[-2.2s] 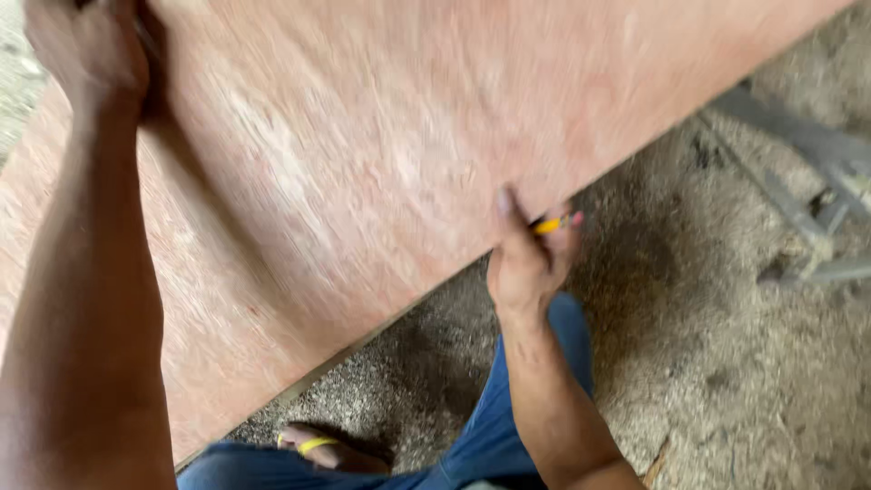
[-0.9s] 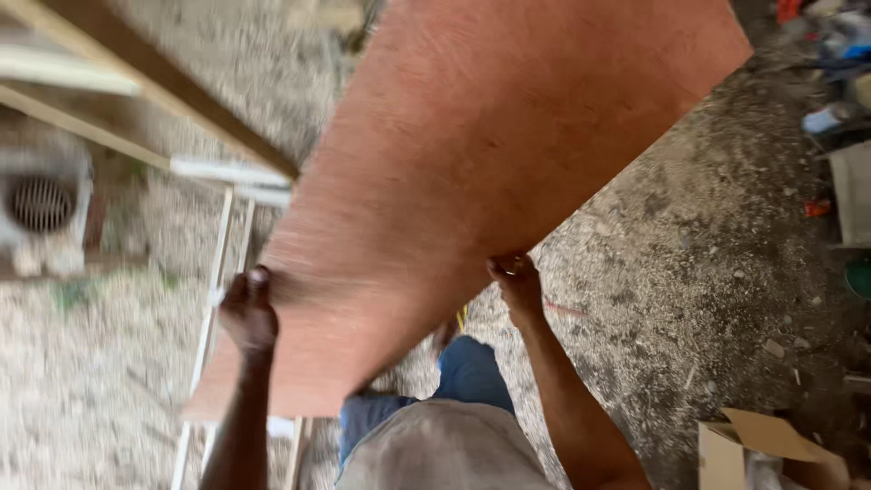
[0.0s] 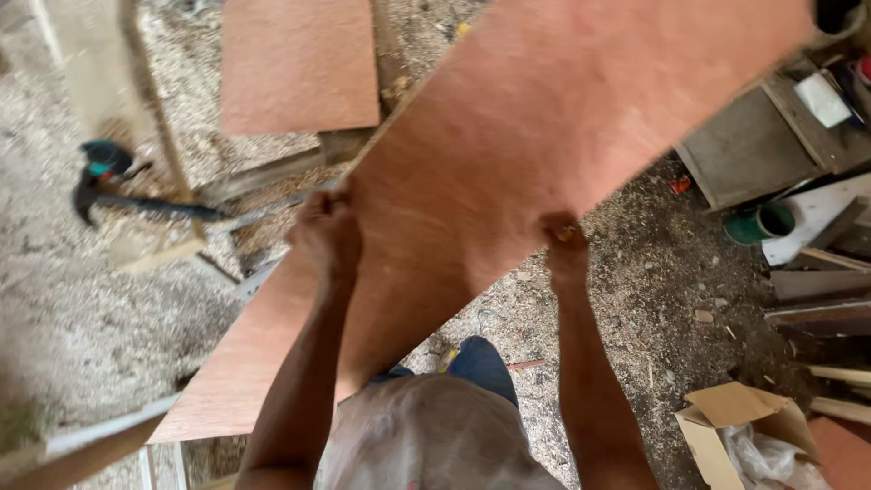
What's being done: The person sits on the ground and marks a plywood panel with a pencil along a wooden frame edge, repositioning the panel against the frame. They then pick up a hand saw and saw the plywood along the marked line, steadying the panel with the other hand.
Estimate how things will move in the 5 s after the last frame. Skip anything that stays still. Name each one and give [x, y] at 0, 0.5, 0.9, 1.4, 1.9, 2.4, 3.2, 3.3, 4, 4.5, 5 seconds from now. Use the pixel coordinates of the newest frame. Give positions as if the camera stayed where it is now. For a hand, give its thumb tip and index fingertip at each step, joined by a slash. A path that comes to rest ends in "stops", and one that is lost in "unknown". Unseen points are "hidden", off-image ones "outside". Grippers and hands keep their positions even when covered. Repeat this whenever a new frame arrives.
reddish rectangular plywood panel: [456, 204] [386, 115] [393, 79] outside outside outside outside outside outside outside outside
yellow pencil: [566, 233] [509, 111] [453, 22] outside outside outside outside outside hidden hidden hidden
left hand: [341, 182]/[345, 209] [300, 111]/[314, 129] [328, 44]/[334, 56] outside outside outside outside outside outside outside outside
right hand: [542, 230]/[550, 219] [494, 116]/[506, 97] [461, 27]/[458, 30] outside outside outside outside outside outside outside outside

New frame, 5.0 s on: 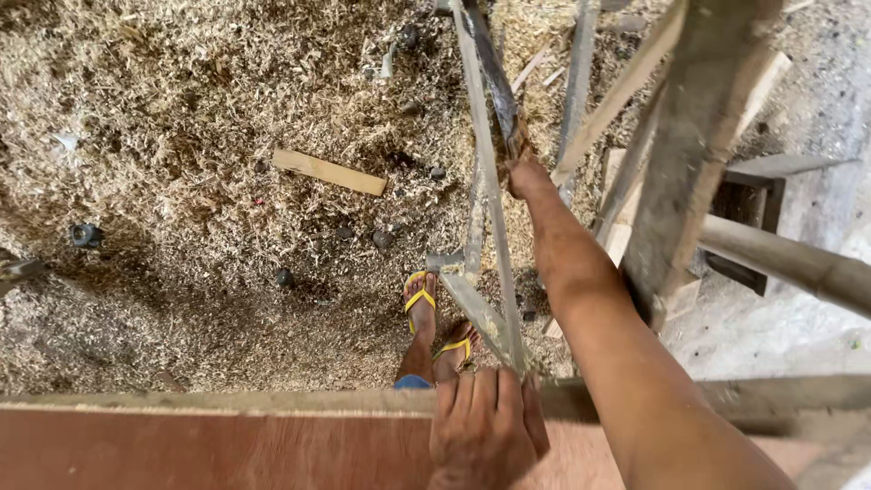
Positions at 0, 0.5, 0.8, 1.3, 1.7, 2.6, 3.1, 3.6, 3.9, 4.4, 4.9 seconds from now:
reddish rectangular plywood panel: [272, 456] [273, 468] [286, 437] [252, 442] [293, 390] [293, 390] [375, 372] [459, 371] [452, 384] stops
hand saw with yellow handle: [498, 88] [499, 102] [488, 86] [495, 131] [635, 360] outside outside outside outside outside outside
left hand: [532, 380]/[509, 383] [520, 383]/[501, 388] [523, 369]/[502, 374] [510, 331]/[495, 332] outside/[535, 472] [760, 473]/[755, 444] [711, 356]/[692, 348] [820, 321]/[801, 296] [848, 338]/[782, 331] [870, 351]/[799, 335] [856, 345]/[790, 329]
right hand: [512, 169]/[498, 161] [496, 158]/[499, 162] [502, 147]/[506, 153] [502, 167]/[536, 112] [622, 379]/[646, 336] outside outside outside outside outside outside

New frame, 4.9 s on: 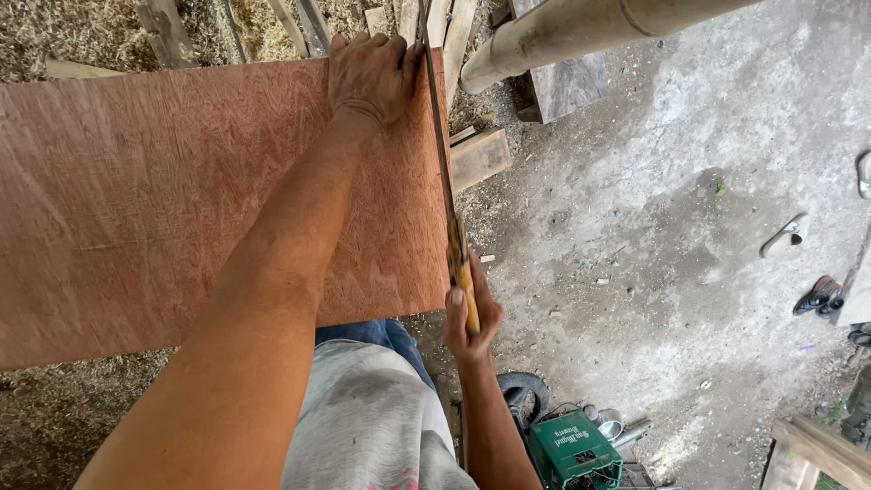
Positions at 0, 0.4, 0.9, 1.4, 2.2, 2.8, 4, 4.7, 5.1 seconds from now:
reddish rectangular plywood panel: [177, 207] [176, 204] [183, 209] [181, 209] [178, 213] [177, 216] [125, 196] [89, 166] [58, 188]
hand saw with yellow handle: [445, 177] [435, 99] [438, 118] [446, 170] [438, 99] [440, 99] [349, 123] [207, 240] [22, 264]
left hand: [416, 45]/[398, 64] [417, 41]/[398, 60] [420, 46]/[396, 68] [421, 46]/[396, 70] [420, 49]/[394, 76] [422, 48]/[396, 75] [252, 86]/[230, 65] [164, 209]/[152, 203] [154, 192]/[145, 183]
right hand: [462, 288]/[474, 252] [447, 190]/[458, 160] [453, 216]/[465, 182] [463, 280]/[477, 245] [450, 196]/[463, 166] [451, 193]/[463, 163] [392, 274]/[421, 222] [290, 338]/[300, 287] [199, 373]/[201, 301]

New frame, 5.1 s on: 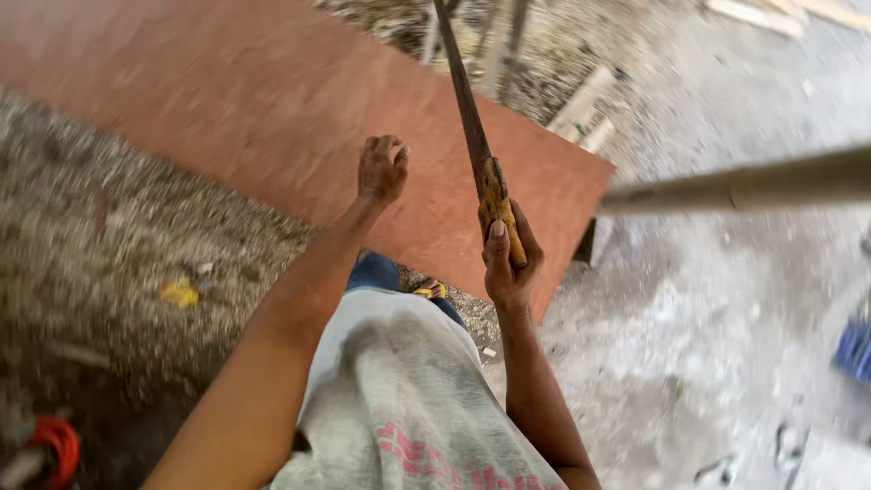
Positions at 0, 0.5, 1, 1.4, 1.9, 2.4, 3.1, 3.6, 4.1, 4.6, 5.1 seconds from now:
reddish rectangular plywood panel: [293, 116] [182, 55] outside outside [259, 10] outside outside outside outside outside outside
hand saw with yellow handle: [472, 129] [243, 17] outside outside outside outside outside outside outside outside outside
left hand: [404, 150]/[396, 143] [123, 69]/[111, 67] outside outside outside outside outside outside outside outside outside
right hand: [500, 224]/[502, 197] [308, 103]/[314, 84] outside outside outside outside outside outside outside outside outside

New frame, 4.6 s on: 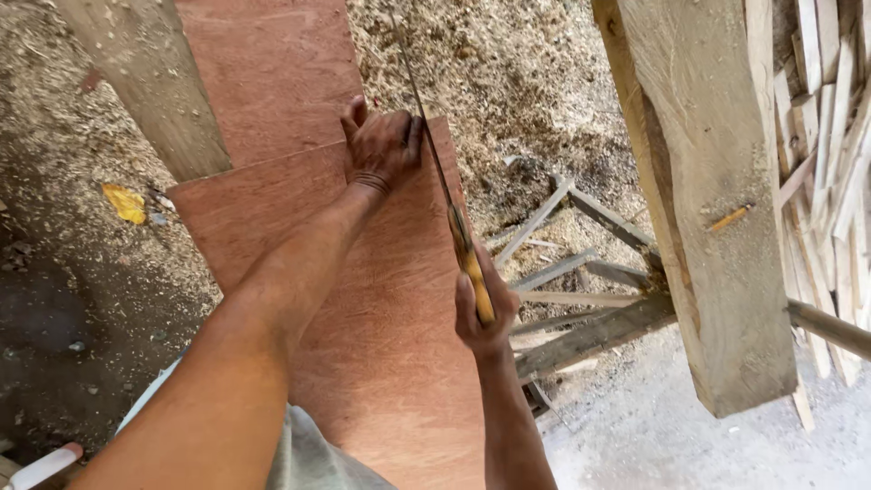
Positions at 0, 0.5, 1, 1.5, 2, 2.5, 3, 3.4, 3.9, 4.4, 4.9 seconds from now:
reddish rectangular plywood panel: [378, 338] [379, 341] [382, 324] [381, 331] [380, 335] [386, 337] [393, 344] [382, 364] [421, 401] [413, 398] [407, 387]
hand saw with yellow handle: [441, 177] [437, 165] [440, 179] [440, 180] [439, 174] [449, 202] [445, 202] [482, 168] [423, 168] [407, 164] [393, 162]
left hand: [419, 114]/[408, 135] [416, 115]/[406, 138] [419, 121]/[410, 138] [417, 116]/[407, 138] [417, 115]/[407, 136] [417, 118]/[409, 140] [416, 117]/[408, 138] [416, 128]/[412, 140] [433, 105]/[442, 111] [442, 143]/[433, 143] [445, 145]/[435, 142]
right hand: [469, 276]/[479, 244] [459, 256]/[464, 224] [462, 260]/[474, 226] [453, 246]/[463, 215] [457, 247]/[470, 216] [464, 273]/[480, 239] [452, 264]/[469, 230] [452, 278]/[475, 246] [323, 222]/[360, 220] [312, 194]/[351, 201] [299, 185]/[339, 198]

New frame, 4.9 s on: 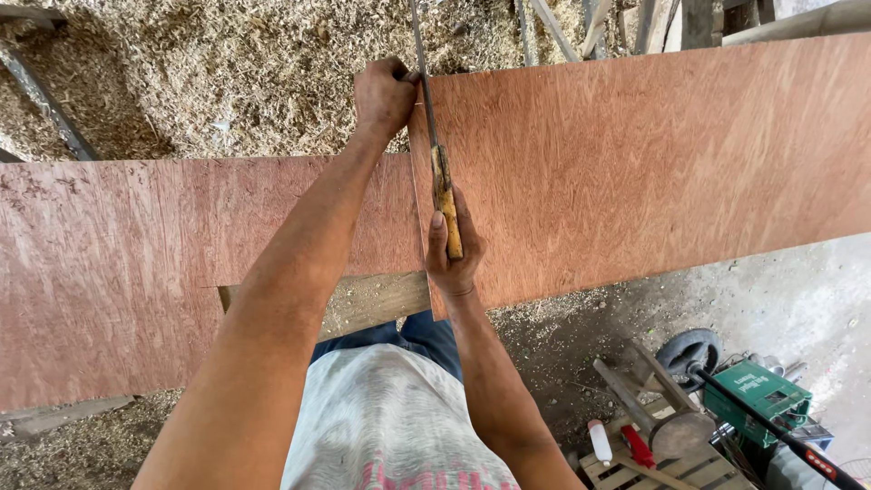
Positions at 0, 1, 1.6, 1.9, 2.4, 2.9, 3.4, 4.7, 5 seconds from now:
reddish rectangular plywood panel: [660, 161] [673, 164] [679, 171] [683, 174] [683, 173] [681, 179] [688, 178] [704, 178] [732, 187]
hand saw with yellow handle: [433, 129] [435, 146] [441, 155] [441, 157] [444, 161] [441, 141] [438, 123] [463, 159] [503, 146]
left hand: [418, 71]/[413, 82] [417, 86]/[413, 95] [418, 87]/[413, 95] [419, 90]/[416, 97] [421, 94]/[416, 103] [416, 121]/[409, 112] [416, 124]/[412, 115] [409, 110]/[408, 113] [405, 130]/[398, 124]
right hand: [440, 217]/[456, 187] [447, 235]/[459, 206] [454, 244]/[466, 214] [458, 245]/[468, 216] [460, 245]/[470, 215] [455, 228]/[467, 199] [450, 208]/[463, 178] [480, 255]/[496, 221] [520, 251]/[531, 215]

